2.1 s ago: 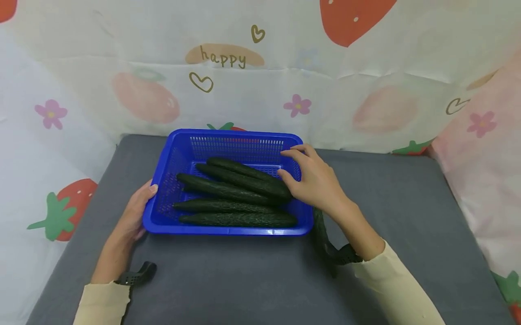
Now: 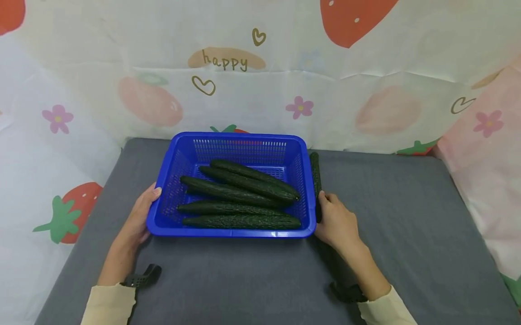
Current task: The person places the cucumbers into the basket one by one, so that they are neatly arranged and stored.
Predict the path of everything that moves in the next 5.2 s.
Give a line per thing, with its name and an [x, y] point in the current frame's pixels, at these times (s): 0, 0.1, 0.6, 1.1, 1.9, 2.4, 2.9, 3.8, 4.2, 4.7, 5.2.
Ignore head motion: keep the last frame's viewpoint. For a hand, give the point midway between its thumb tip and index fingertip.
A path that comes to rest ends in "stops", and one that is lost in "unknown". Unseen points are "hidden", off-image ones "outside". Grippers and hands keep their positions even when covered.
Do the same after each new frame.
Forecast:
dark green cucumber: [320, 214] [320, 214] [324, 215] [328, 214] [335, 214] [335, 212] [335, 212] [336, 212] [337, 207] [343, 201] [345, 191]
right hand: [305, 200] [305, 200] [313, 203] [319, 203] [325, 204] [324, 203] [324, 201] [323, 201] [324, 195] [329, 190] [333, 183]

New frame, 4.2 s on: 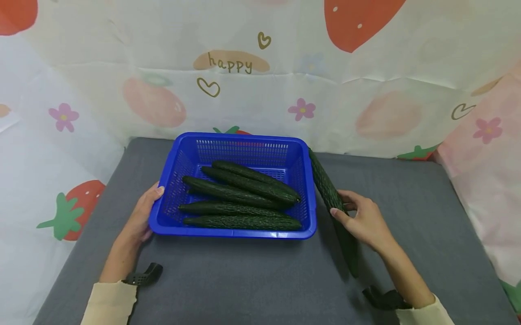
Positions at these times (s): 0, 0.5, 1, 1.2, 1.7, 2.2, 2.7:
dark green cucumber: [338, 209] [343, 203] [345, 194] [341, 189] [320, 178] [298, 171] hidden
right hand: [324, 198] [330, 193] [334, 186] [329, 183] [311, 175] [293, 170] unknown

